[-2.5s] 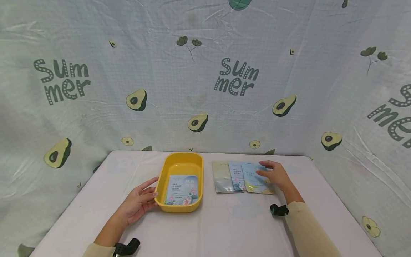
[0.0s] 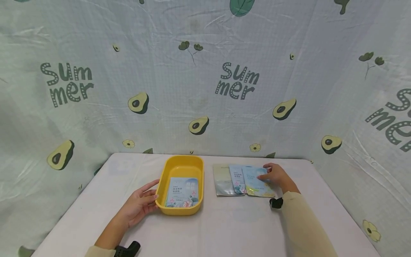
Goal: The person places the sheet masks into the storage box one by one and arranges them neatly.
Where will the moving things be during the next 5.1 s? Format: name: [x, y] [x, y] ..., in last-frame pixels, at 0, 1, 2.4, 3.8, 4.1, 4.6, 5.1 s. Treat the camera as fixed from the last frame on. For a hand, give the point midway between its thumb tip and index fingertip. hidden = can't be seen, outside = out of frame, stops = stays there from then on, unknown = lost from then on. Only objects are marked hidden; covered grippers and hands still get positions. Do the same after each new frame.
light blue sheet mask packet with yellow-green bottom: [258, 181] [258, 182] [258, 183] [254, 188] [252, 189] [249, 191] [245, 194]
right hand: [259, 173] [259, 173] [259, 173] [256, 176] [255, 177] [252, 178] [248, 180]

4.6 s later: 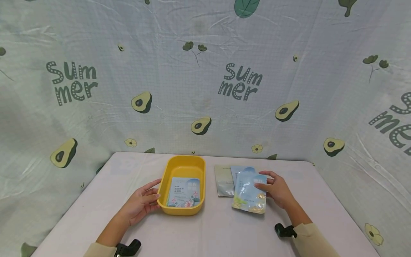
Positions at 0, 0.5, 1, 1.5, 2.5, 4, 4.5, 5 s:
light blue sheet mask packet with yellow-green bottom: [250, 192] [247, 195] [243, 196] [238, 196] [229, 193] [207, 188] [200, 186] [195, 185]
right hand: [254, 179] [250, 181] [246, 181] [242, 181] [233, 178] [212, 171] [205, 170] [201, 168]

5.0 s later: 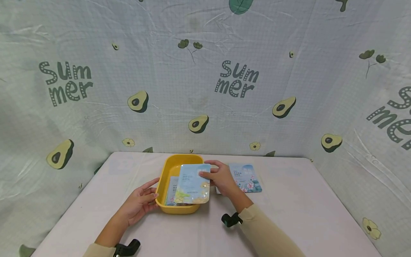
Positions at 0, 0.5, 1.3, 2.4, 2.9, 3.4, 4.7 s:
light blue sheet mask packet with yellow-green bottom: [193, 183] [189, 184] [185, 186] [181, 187] stops
right hand: [199, 167] [194, 167] [189, 169] [191, 172] [199, 170] [207, 170] [220, 171]

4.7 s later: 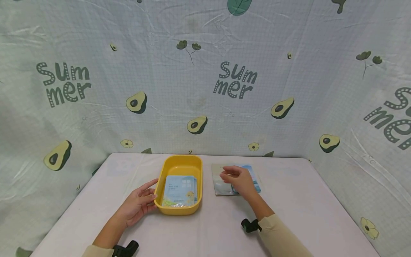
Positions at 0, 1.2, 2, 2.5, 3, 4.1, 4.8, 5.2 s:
right hand: [219, 172] [236, 171] [243, 166] [243, 163] [243, 163] [244, 168] stops

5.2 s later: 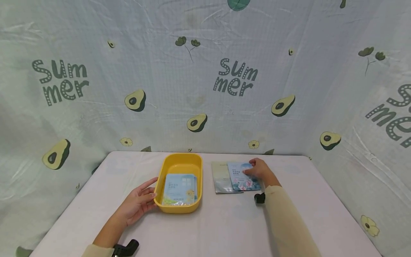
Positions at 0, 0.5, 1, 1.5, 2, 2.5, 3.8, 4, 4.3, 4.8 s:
blue sheet mask packet with pink flowers: [243, 176] [243, 176] [243, 177] [243, 176] [243, 178] [242, 179] [240, 184] [239, 185] [236, 188] [229, 192]
right hand: [245, 168] [245, 168] [246, 167] [246, 169] [247, 168] [247, 169] [244, 172] [243, 173] [240, 175] [233, 177]

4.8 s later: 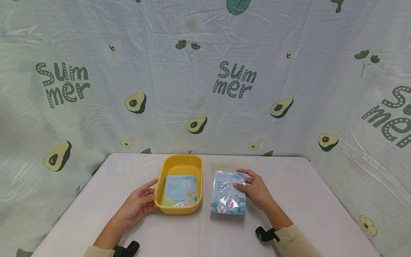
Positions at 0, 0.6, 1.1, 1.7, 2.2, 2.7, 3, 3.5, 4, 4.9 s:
blue sheet mask packet with pink flowers: [229, 192] [217, 192] [207, 190] [197, 188] [190, 187] [185, 186] [183, 185] [183, 187] stops
right hand: [232, 177] [220, 176] [211, 175] [202, 172] [195, 171] [190, 170] [188, 169] [187, 171] [189, 171] [190, 172]

